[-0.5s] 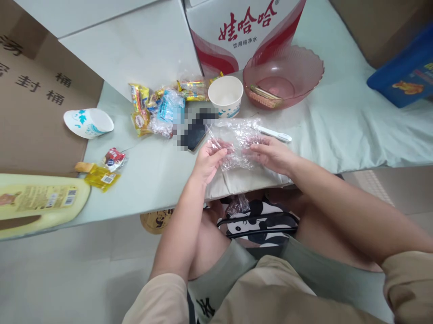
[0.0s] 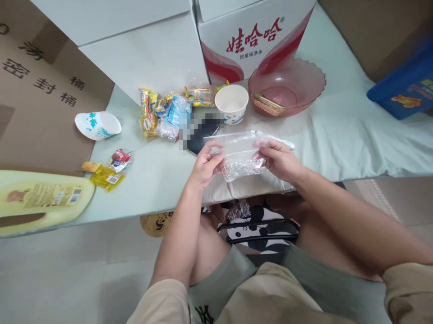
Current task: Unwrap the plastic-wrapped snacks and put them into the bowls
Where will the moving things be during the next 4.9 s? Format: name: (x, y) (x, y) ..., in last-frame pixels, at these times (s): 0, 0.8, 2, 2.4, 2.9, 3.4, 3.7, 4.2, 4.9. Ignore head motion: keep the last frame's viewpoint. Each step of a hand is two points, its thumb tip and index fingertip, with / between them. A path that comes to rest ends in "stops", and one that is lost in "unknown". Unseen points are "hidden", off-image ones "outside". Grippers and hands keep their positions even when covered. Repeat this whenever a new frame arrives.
clear plastic wrap: (238, 156) (244, 147) (228, 107) hidden hidden hidden hidden hidden hidden
bundle of yellow snack bars: (200, 96) (200, 96) (200, 96) (194, 101) (187, 84) (237, 143) (221, 146) (238, 141) (244, 149)
left hand: (226, 154)/(223, 150) (251, 159)/(243, 143) (225, 146)/(225, 150) (223, 142)/(222, 147) (221, 141)/(219, 147) (229, 143)/(224, 131) (227, 137)/(218, 130) (245, 148)/(233, 129) (258, 159)/(243, 130)
right hand: (256, 150)/(253, 147) (246, 161)/(250, 161) (216, 105)/(221, 104) (202, 114)/(197, 92) (199, 97)/(193, 75) (233, 154)/(243, 133) (240, 162)/(237, 139) (238, 159)/(244, 156) (242, 146)/(237, 145)

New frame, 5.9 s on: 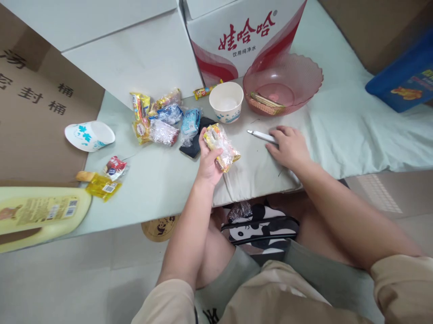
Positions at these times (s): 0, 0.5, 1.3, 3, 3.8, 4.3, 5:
bundle of yellow snack bars: (221, 148) (214, 144) (234, 153) (250, 140) (283, 117) (281, 104) (279, 88)
clear plastic wrap: hidden hidden (233, 147) (217, 165) (226, 156) (234, 162) (233, 162)
white utility knife: (269, 138) (243, 158) (276, 131) stops
left hand: (224, 148)/(204, 124) (225, 148)/(196, 123) (217, 143)/(201, 138) (186, 147)/(187, 130) (184, 151)/(184, 137) (187, 150)/(185, 133) (188, 157)/(186, 142)
right hand: (268, 142)/(267, 134) (244, 162)/(246, 173) (248, 168)/(242, 158) (250, 153)/(251, 143) (273, 133)/(280, 119) unknown

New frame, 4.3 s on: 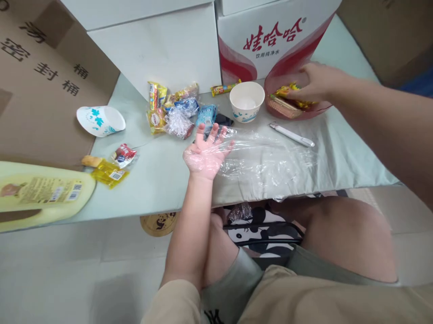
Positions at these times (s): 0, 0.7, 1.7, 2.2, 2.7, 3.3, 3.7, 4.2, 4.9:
bundle of yellow snack bars: (301, 109) (300, 93) stops
clear plastic wrap: (254, 159) (249, 160) (270, 165) (275, 160) (274, 152) (259, 153) (251, 164) (249, 173) (261, 195)
left hand: (208, 142)/(207, 126) (206, 150)/(205, 135) (238, 157)/(235, 151) (242, 164)/(236, 161) (238, 152)/(225, 145) (212, 139)/(207, 150) (216, 151)/(214, 158) (213, 170)/(210, 180) (230, 171)/(227, 168)

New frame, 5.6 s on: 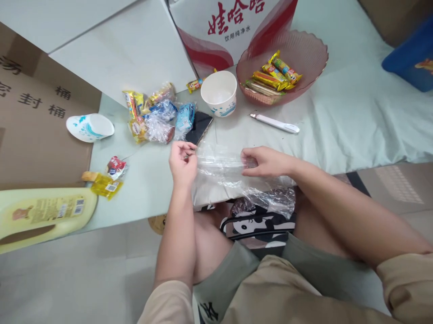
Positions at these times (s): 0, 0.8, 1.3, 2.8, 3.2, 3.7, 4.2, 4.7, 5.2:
clear plastic wrap: (237, 178) (229, 167) (228, 172) (221, 170) (221, 162) (223, 151) (231, 161) (237, 161) (241, 176)
left hand: (195, 156)/(187, 150) (211, 150)/(204, 148) (216, 153)/(206, 144) (201, 143)/(202, 151) (200, 139)/(199, 151) (213, 145)/(207, 148) (221, 150)/(217, 148) (206, 157)/(209, 158) (218, 162)/(221, 156)
right hand: (243, 173)/(248, 166) (241, 145)/(244, 141) (240, 159)/(235, 138) (238, 161)/(235, 134) (237, 149)/(239, 134) (248, 140)/(249, 128) (238, 154)/(244, 151) (256, 145)/(248, 151) (247, 167)/(244, 163)

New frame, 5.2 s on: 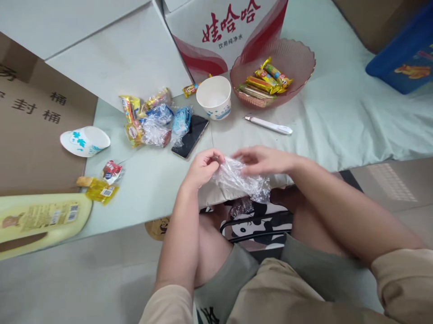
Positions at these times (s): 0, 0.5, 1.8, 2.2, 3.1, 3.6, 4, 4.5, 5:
clear plastic wrap: (238, 178) (236, 166) (243, 145) (200, 83) hidden hidden hidden hidden hidden
left hand: (216, 165)/(219, 159) (242, 164)/(240, 148) (243, 142)/(234, 139) (198, 103)/(197, 99) unknown
right hand: (243, 169)/(241, 166) (236, 163)/(231, 165) (249, 148)/(249, 141) (246, 134)/(247, 138) (233, 139)/(229, 142) (231, 148)/(229, 151) stops

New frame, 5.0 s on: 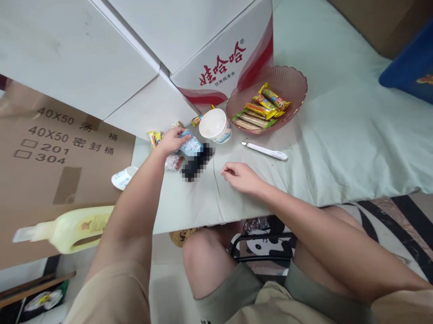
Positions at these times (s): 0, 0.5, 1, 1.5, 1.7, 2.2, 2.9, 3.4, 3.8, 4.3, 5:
white utility knife: (265, 150) (265, 150) (265, 150) (265, 150) (265, 150) (266, 149) (266, 156) (269, 159) stops
plastic-wrapped blue snack pack: (190, 145) (229, 173) (230, 175) (226, 171) (227, 170) (220, 164) (232, 175) (234, 171) (228, 172) (227, 174) (229, 177)
left hand: (190, 137)/(189, 136) (221, 174)/(221, 161) (221, 172)/(225, 165) (215, 182)/(219, 168) (223, 176)/(224, 170) (222, 174)/(216, 164) (227, 184)/(223, 170) (225, 176)/(217, 164) (200, 176)/(196, 177) (196, 180)/(192, 181) (207, 188)/(207, 186)
right hand: (224, 174)/(222, 178) (227, 171)/(229, 165) (227, 175)/(229, 154) (227, 172)/(236, 168) (234, 172)/(240, 171) (268, 154)/(265, 152) (275, 155)/(271, 149) (238, 184)/(230, 169) (238, 182)/(227, 162) (238, 180)/(235, 158) (245, 166)/(245, 165)

